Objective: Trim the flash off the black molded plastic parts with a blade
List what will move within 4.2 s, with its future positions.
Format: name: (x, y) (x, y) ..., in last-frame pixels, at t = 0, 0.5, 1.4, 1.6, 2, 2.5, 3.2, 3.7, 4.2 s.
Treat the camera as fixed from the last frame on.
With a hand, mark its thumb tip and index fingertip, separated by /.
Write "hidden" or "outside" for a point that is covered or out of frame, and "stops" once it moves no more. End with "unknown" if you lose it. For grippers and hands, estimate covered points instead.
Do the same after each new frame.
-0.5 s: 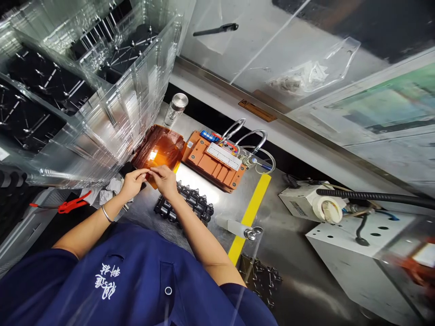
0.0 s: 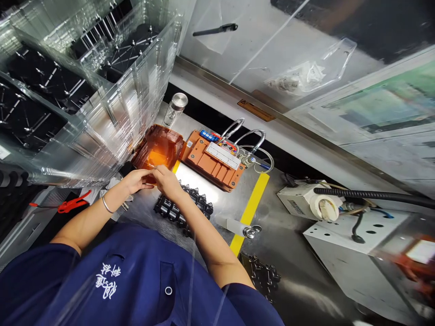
black molded plastic part: (207, 211) (207, 211) (207, 211) (207, 211) (207, 211) (207, 211) (207, 211) (207, 211) (208, 220)
amber film strip: (151, 176) (164, 168) (265, 207) (269, 203) (278, 200) (254, 172) (234, 157) stops
blue-handled valve lever: hidden hidden (271, 165) (271, 165) (283, 169) (273, 171) stops
left hand: (153, 169)/(154, 174) (163, 171)/(158, 171) (157, 157)/(157, 153) (229, 172)/(228, 173) (288, 174)/(285, 175) (241, 157)/(229, 168) (215, 150)/(210, 148) (217, 151)/(210, 148) (205, 153)/(203, 154)
right hand: (153, 176)/(148, 177) (158, 178)/(163, 177) (269, 216)/(260, 215) (271, 216)/(261, 214) (281, 215)/(273, 212) (271, 185)/(265, 186) (243, 167)/(245, 173) (240, 166)/(243, 172) (206, 223)/(209, 218)

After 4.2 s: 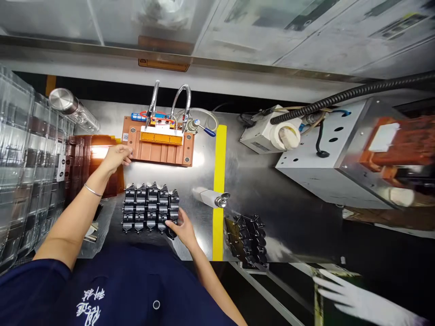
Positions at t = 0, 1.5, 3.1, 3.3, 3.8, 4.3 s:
black molded plastic part: (173, 213) (163, 146) (160, 147) (157, 172) (88, 235) outside
blue-handled valve lever: (209, 132) (209, 118) (207, 125) (207, 125) (207, 125) hidden
left hand: (133, 150)/(131, 152) (155, 152)/(158, 146) (145, 147)/(137, 141) (137, 182)/(134, 170) (38, 287)/(51, 277) unknown
right hand: (168, 220)/(173, 209) (211, 120)/(207, 116) (175, 151)/(182, 137) (176, 182)/(177, 168) (120, 278)/(114, 243) (70, 294)/(80, 268)

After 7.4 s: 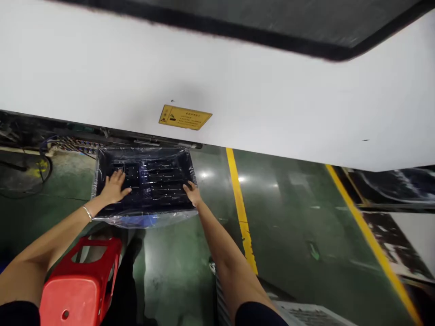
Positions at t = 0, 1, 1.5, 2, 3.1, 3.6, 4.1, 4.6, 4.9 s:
clear tray filled with black parts: (150, 181) (160, 183) (175, 220) hidden hidden hidden hidden hidden hidden
left hand: (130, 189)/(124, 174) (158, 210)/(155, 207) unknown
right hand: (183, 182)/(185, 180) (169, 213)/(171, 212) unknown

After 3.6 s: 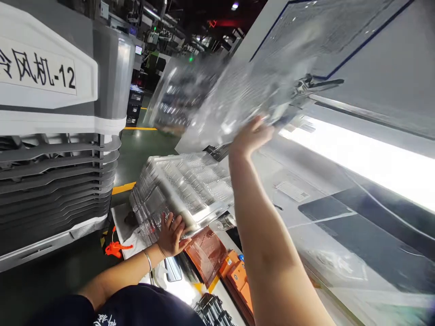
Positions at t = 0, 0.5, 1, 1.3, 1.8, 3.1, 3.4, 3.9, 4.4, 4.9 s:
clear plastic compartment tray: (228, 95) (210, 138) (195, 172) (194, 174) (217, 182) (217, 182) (217, 182) (217, 182) hidden hidden
amber film strip: hidden hidden hidden hidden hidden (236, 280) (260, 299) outside outside outside
left hand: (186, 238)/(187, 226) (184, 238)/(183, 223) (193, 210)/(196, 201) (183, 221)/(188, 214) (194, 248)/(191, 259) (234, 288)/(231, 290) (208, 255)/(205, 258) (233, 274)/(229, 268) outside outside

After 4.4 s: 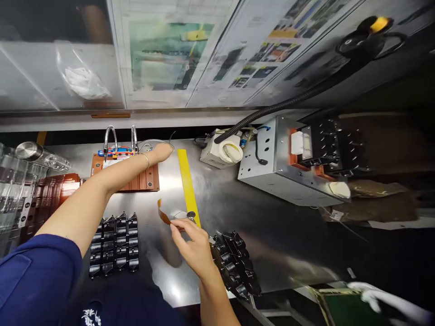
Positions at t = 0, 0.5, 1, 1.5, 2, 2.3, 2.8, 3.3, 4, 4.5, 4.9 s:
black molded plastic part: (133, 243) (133, 243) (133, 243) (133, 243) (133, 243) (133, 237) (124, 181) (127, 170) (129, 171) (126, 169) (124, 170)
amber film strip: (163, 214) (129, 207) (120, 171) (123, 168) (122, 167) (121, 168) (121, 168) hidden hidden hidden hidden
blue-handled valve lever: (168, 148) (164, 158) (164, 158) (164, 158) (164, 158) (164, 158) (164, 158) (164, 157) (165, 145) stops
left hand: (172, 155)/(172, 153) (145, 187)/(146, 197) (106, 171)/(103, 176) (107, 169)/(104, 171) (107, 168)/(104, 170) (101, 174)/(101, 178) (115, 190)/(117, 185) (118, 180)/(123, 174) (120, 181)/(123, 174) (117, 176)/(117, 170) (115, 178)/(117, 170)
right hand: (174, 225)/(167, 226) (151, 205)/(147, 207) (140, 175)/(142, 177) (142, 171)/(144, 174) (141, 178)/(145, 183) (125, 248)/(133, 237) (128, 191)/(123, 185) (166, 160)/(166, 156) (164, 148)/(162, 144) (176, 199)/(179, 191) (177, 232)/(183, 223)

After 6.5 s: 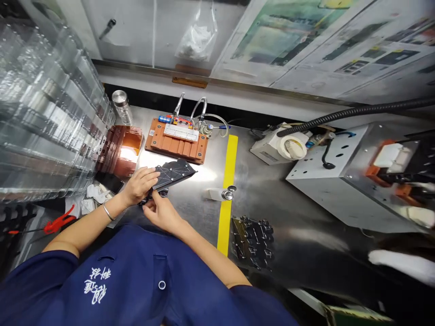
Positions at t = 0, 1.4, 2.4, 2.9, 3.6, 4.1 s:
black molded plastic part: (170, 173) outside outside hidden hidden hidden
amber film strip: hidden (117, 165) (179, 159) (192, 178) (202, 162) (185, 136)
left hand: (149, 185)/(158, 184) (115, 166)/(118, 165) (107, 158)/(112, 159) (159, 145)/(160, 144) (225, 146)/(223, 148) (173, 134)/(168, 135)
right hand: (151, 202)/(149, 194) (117, 175)/(116, 172) (190, 165)/(193, 166) (207, 184)/(203, 186) (214, 168)/(207, 169) (201, 143)/(201, 144)

